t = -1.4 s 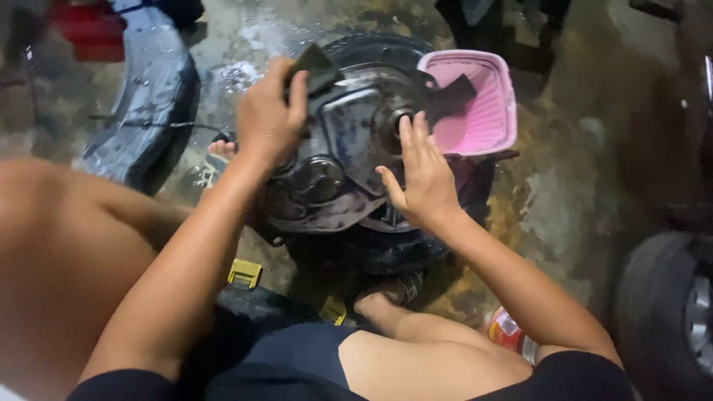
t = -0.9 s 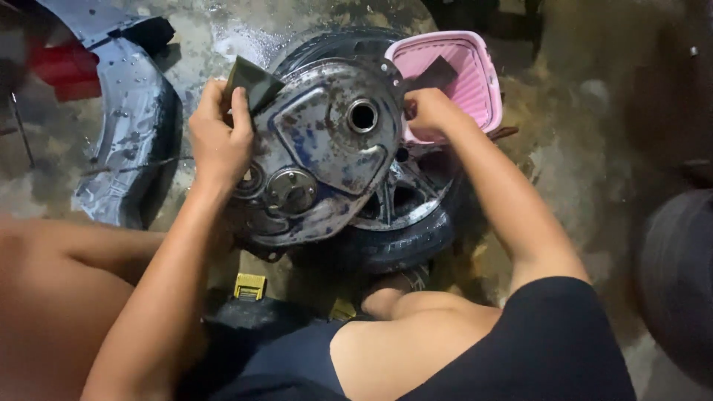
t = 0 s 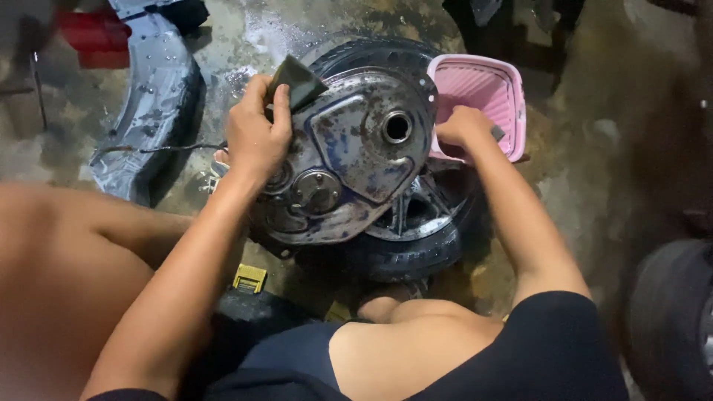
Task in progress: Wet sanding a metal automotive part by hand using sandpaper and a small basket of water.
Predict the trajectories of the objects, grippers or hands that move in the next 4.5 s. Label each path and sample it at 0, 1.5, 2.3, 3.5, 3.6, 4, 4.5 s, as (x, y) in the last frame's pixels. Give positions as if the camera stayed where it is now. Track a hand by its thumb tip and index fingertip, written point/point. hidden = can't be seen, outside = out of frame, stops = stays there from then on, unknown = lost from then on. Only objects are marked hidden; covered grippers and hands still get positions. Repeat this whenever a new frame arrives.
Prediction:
worn metal fuel tank: (343, 154) (340, 157) (340, 150) (336, 157) (336, 160) (333, 160) (335, 166)
right hand: (436, 132)/(454, 117) (560, 37)/(574, 16) (487, 91)/(498, 110) (456, 104)/(454, 111) (467, 100)/(471, 94) (567, 47)/(563, 15) (489, 90)/(484, 94)

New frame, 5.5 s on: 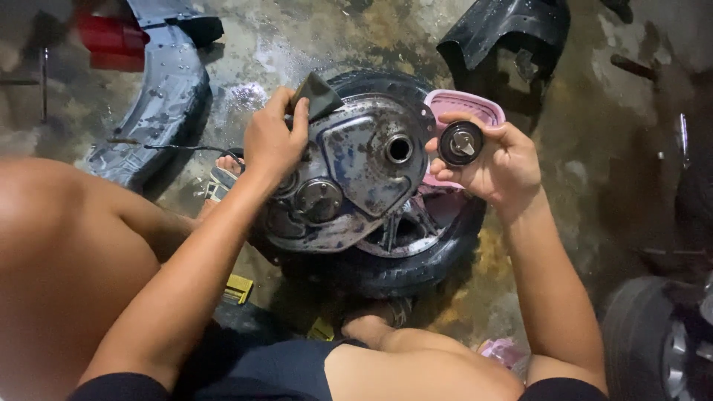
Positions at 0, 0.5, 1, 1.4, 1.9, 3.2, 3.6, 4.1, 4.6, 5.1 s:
round fuel cap: (460, 143) (438, 131) (432, 154) (433, 166) (420, 169) (452, 125) (403, 153) (396, 152) stops
right hand: (491, 129)/(443, 115) (436, 151)/(437, 106) (457, 158)/(421, 128) (462, 166)/(423, 132) (425, 173)/(411, 144) (475, 126)/(454, 97) (392, 171)/(401, 134) (389, 169)/(391, 137) (374, 160)/(408, 135) (388, 170)/(397, 129)

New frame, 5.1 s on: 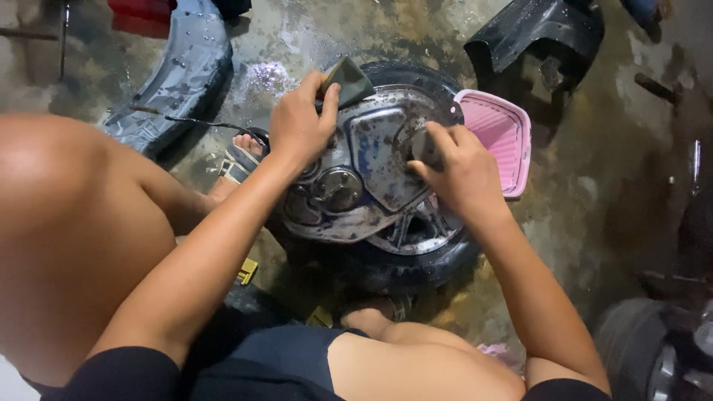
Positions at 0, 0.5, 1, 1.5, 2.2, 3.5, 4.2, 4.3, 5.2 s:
worn metal fuel tank: (363, 164) (364, 163) (372, 167) (372, 168) (373, 181) (367, 181) (373, 179) (375, 178) (369, 179)
folded dark sandpaper: (348, 82) (347, 81) (358, 87) (362, 90) (369, 96) (389, 154) (467, 155) (458, 156) (455, 162)
round fuel cap: (427, 146) (425, 146) (431, 146) (429, 152) (436, 152) hidden (439, 154) stops
left hand: (335, 87)/(331, 98) (334, 86)/(329, 95) (346, 93)/(342, 102) (351, 97)/(344, 105) (346, 93)/(353, 107) (378, 136)/(373, 132) (378, 144)/(376, 130) (378, 141)/(374, 128) (364, 146)/(368, 104)
right hand: (415, 167)/(430, 127) (406, 160)/(432, 123) (409, 146)/(442, 138) (412, 155)/(435, 133) (412, 153)/(444, 141) (374, 164)/(388, 115) (473, 157)/(472, 141) (470, 166)/(461, 153) (465, 163)/(458, 158)

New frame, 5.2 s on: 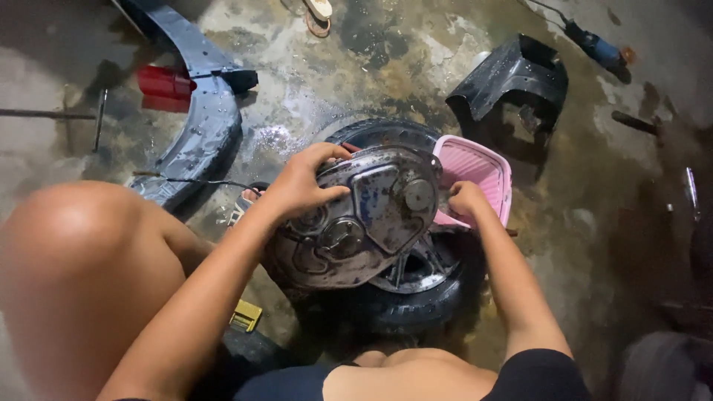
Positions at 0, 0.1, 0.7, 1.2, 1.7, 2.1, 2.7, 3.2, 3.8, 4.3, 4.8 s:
folded dark sandpaper: (444, 202) (444, 202) (448, 190) (449, 182) (448, 187) (460, 155) (468, 162) (448, 197) (459, 152) (431, 145) (468, 182)
left hand: (350, 190)/(351, 155) (348, 192)/(350, 156) (346, 188)/(349, 157) (347, 185)/(350, 157) (347, 186)/(350, 158) (353, 188)/(350, 161) (356, 177)/(351, 161) (356, 172)/(351, 160) (361, 183)/(354, 158) (353, 171)/(357, 159) (353, 166)/(360, 154)
right hand: (454, 202)/(447, 198) (449, 203)/(440, 202) (458, 184)/(455, 177) (461, 185)/(462, 181) (447, 185)/(447, 181) (470, 164)/(467, 156) (488, 161)/(482, 154) (463, 195)/(463, 187) (461, 165)/(463, 159) (442, 158)/(439, 145) (482, 183)/(478, 173)

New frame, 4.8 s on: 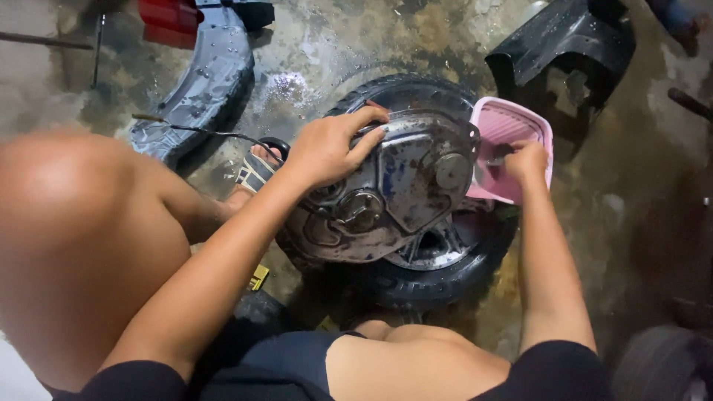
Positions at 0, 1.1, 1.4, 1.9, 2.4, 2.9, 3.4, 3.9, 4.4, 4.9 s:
folded dark sandpaper: (497, 155) (459, 143) (516, 135) (504, 172) stops
left hand: (382, 131)/(391, 118) (394, 165)/(394, 123) (399, 176)/(391, 107) (403, 170)/(394, 116) (406, 166)/(397, 122) (408, 166)/(395, 121) (407, 162)/(390, 124) (406, 161)/(392, 121) (384, 175)/(403, 122) (395, 170)/(405, 128)
right hand: (514, 157)/(511, 146) (485, 133)/(462, 120) (542, 134)/(524, 118) (379, 191)/(417, 130) (383, 248)/(412, 195) (452, 197)/(495, 167) (424, 188)/(469, 187) (344, 236)/(392, 231) (447, 208)/(473, 203) (364, 241)/(400, 241)

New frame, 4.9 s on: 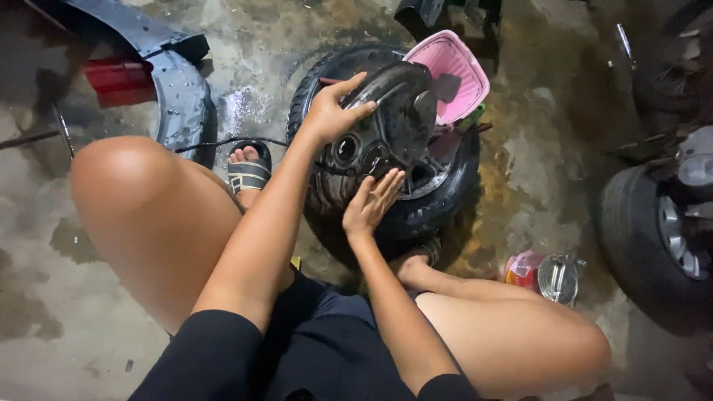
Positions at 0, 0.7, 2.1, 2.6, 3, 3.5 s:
worn metal fuel tank: (373, 136) (375, 140) (371, 145) (362, 140) (356, 136) (354, 119)
left hand: (374, 105)/(366, 75) (371, 110)/(366, 76) (377, 132)/(360, 99) (353, 122)/(333, 96) (337, 101)/(322, 107) (299, 85)/(303, 95)
right hand: (372, 180)/(398, 171) (275, 225)/(283, 179) (359, 115)/(361, 97) (443, 96)/(450, 88) (407, 145)/(387, 155) (419, 123)/(413, 98)

